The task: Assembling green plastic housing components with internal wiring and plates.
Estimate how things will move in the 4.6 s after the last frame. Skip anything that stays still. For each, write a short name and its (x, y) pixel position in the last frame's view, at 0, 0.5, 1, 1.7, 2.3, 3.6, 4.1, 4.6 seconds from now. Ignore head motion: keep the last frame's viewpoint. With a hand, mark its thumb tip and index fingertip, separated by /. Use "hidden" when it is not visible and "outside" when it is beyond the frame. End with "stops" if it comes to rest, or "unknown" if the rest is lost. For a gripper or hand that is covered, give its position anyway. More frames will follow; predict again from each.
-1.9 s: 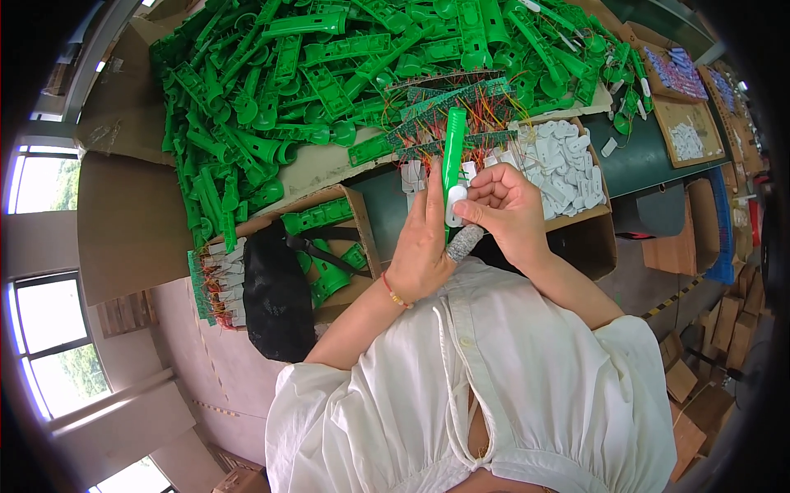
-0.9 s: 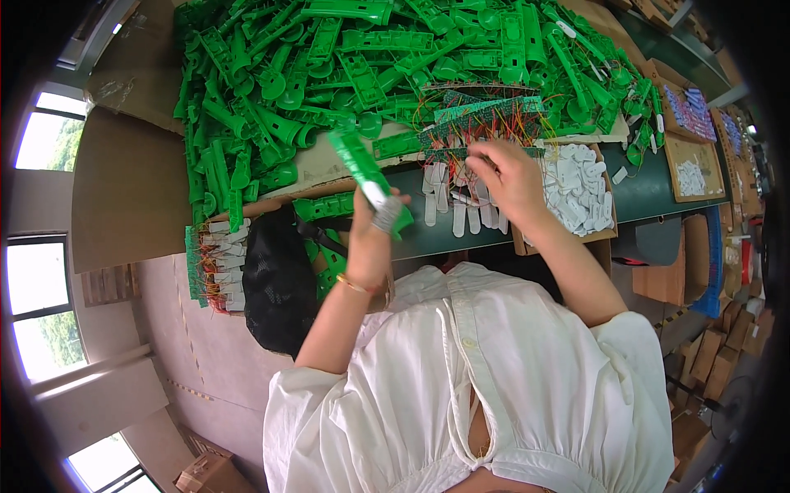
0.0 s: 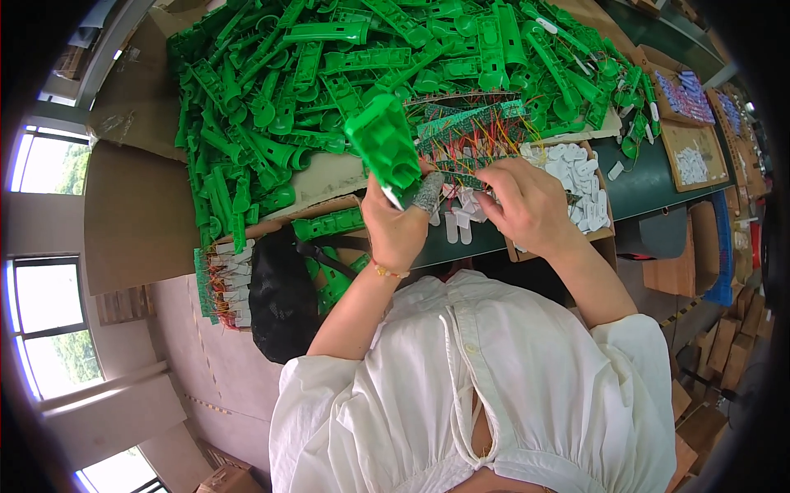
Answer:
green plastic housing: (388, 150) (402, 160) (414, 168) (421, 181) (423, 168) (449, 161) (462, 166) (590, 260)
white oval plastic plate: (391, 197) hidden hidden hidden (409, 188) (429, 195) (442, 195) (596, 278)
wired circuit board strip: (475, 182) (457, 208) (478, 216) (475, 215) (482, 203) (530, 164) stops
small wired circuit board: hidden (415, 205) (415, 212) (421, 218) (430, 201) (450, 206) (456, 207) hidden
left hand: (438, 179)/(413, 154) (373, 172)/(425, 164) (375, 191)/(412, 155) (405, 197)/(427, 179) (424, 193)/(429, 177) (448, 208)/(446, 171) (442, 207)/(449, 175) (309, 129)/(311, 138)
right hand: (484, 189)/(488, 173) (466, 221)/(460, 195) (465, 222)/(457, 202) (463, 228)/(457, 206) (462, 214)/(458, 194) (462, 212)/(455, 185) (470, 210)/(461, 187) (612, 272)/(601, 259)

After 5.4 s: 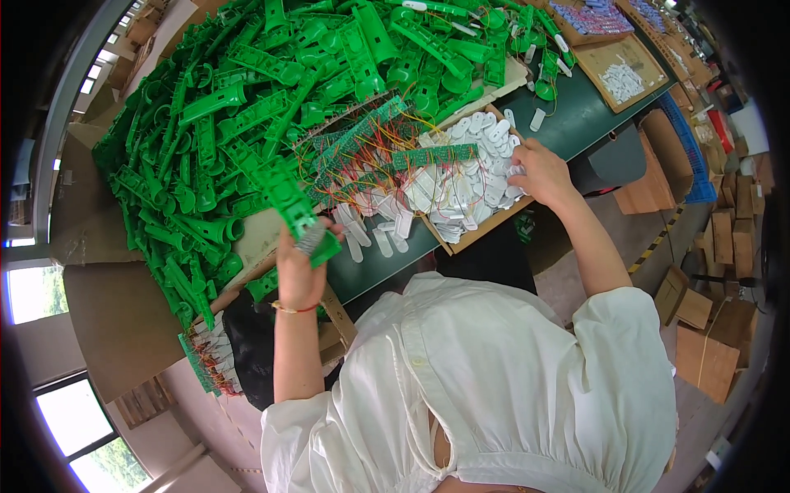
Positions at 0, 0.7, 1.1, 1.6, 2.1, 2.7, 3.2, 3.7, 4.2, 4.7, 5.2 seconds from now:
wired circuit board strip: (434, 155) (434, 155) (434, 155) (419, 160) (397, 215) (365, 264) (322, 268) (322, 271) (341, 248) (357, 234) (408, 170)
green plastic housing: (291, 207) (344, 190) (354, 193) (328, 203) (329, 208) (318, 217) (309, 218) (315, 223) (330, 215) (287, 212) (325, 205)
white oval plastic plate: (515, 170) (389, 214) (373, 227) (339, 228) (336, 253) hidden hidden (306, 244) (323, 234) (323, 238) (322, 244)
small wired circuit board: hidden hidden hidden hidden hidden (346, 266) (318, 264) (324, 265) (342, 241) (304, 229) (344, 245)
left hand: (312, 223)/(312, 207) (390, 236)/(348, 187) (396, 246)/(355, 186) (356, 229)/(353, 217) (379, 229)/(361, 204) (285, 226)/(326, 213) (281, 244)/(322, 218) (295, 250)/(323, 217) (337, 236)/(338, 215) (306, 225)/(309, 210) (344, 247)/(332, 205)
right hand: (515, 178)/(520, 165) (397, 216)/(393, 201) (378, 226)/(379, 225) (419, 169)/(423, 155) (411, 211)/(411, 201) (389, 259)/(369, 235) (364, 260)/(352, 241) (369, 260)/(352, 243) (370, 243)/(357, 227) (385, 219)/(382, 205) (357, 247)/(342, 223)

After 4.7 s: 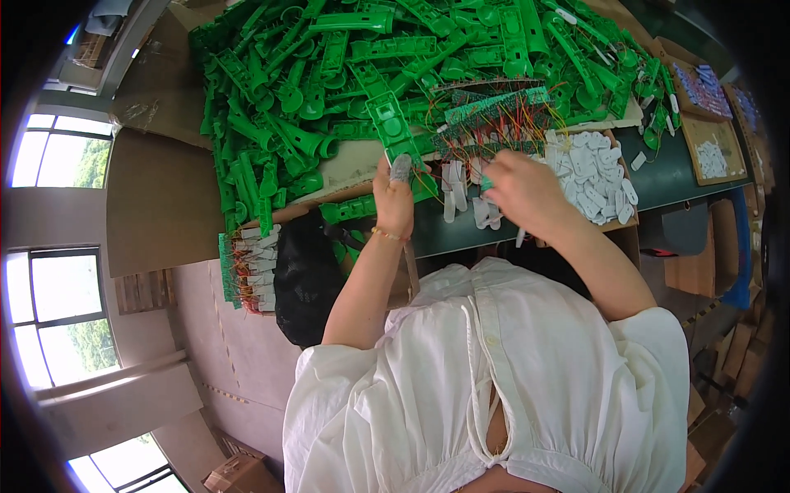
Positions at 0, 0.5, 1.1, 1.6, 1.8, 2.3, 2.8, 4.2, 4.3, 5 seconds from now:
wired circuit board strip: (489, 182) (581, 140) stops
green plastic housing: (399, 143) (460, 144) (471, 145) (500, 147) (514, 160) (488, 156) (481, 158) (621, 254) (610, 249) hidden
white oval plastic plate: (436, 178) (443, 181) (449, 181) (467, 187) (471, 196) (462, 180) (459, 182) hidden hidden hidden
small wired circuit board: (410, 165) (465, 190) (472, 193) (478, 198) (477, 197) (473, 194) (475, 193) hidden hidden hidden
left hand: (414, 162)/(420, 150) (465, 191)/(467, 148) (472, 198)/(465, 150) (470, 213)/(465, 156) (484, 219)/(471, 167) (456, 186)/(478, 160) (459, 184)/(478, 158) (347, 135)/(344, 131) (337, 142)/(332, 137) (365, 132)/(357, 118)
right hand: (497, 184)/(498, 170) (480, 195)/(466, 169) (484, 193)/(475, 164) (485, 196)/(481, 169) (486, 202)/(486, 172) (489, 186)/(483, 184) (494, 201)/(515, 164) (631, 257)/(626, 235) (627, 253)/(623, 230) (600, 203)/(604, 195)

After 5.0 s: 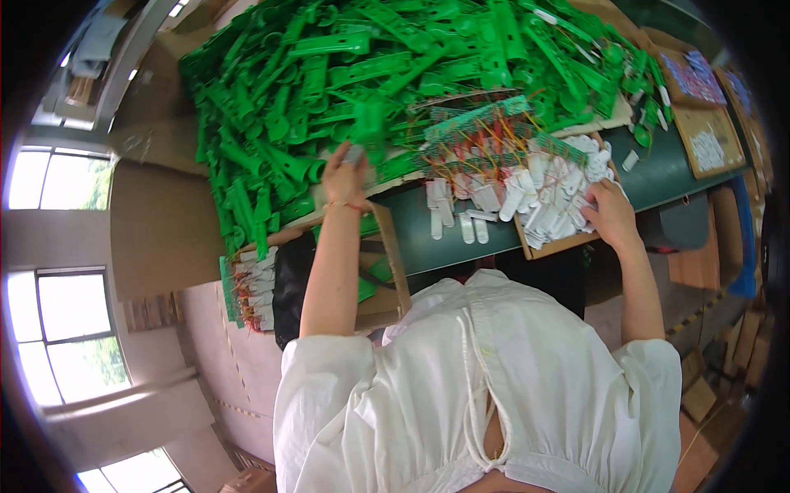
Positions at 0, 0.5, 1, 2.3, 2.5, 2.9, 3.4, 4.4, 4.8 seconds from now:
green plastic housing: (367, 131) (370, 126) (432, 152) (463, 199) (467, 200) (469, 201) (473, 213) stops
white oval plastic plate: (586, 202) (603, 185) (498, 198) (482, 226) (481, 229) (480, 233) (480, 236) stops
left hand: (351, 153)/(344, 139) (390, 151)/(360, 128) (451, 209)/(421, 168) (477, 279)/(470, 195) (477, 281)/(472, 199) (478, 282)/(473, 201) (460, 236)/(466, 198) (445, 235)/(462, 198) (449, 236)/(470, 205)
right hand: (589, 209)/(593, 200) (598, 187)/(597, 178) (496, 207)/(494, 196) (487, 224)/(486, 225) (487, 229)/(488, 229) (486, 233)/(489, 234) (485, 235)/(490, 235) unknown

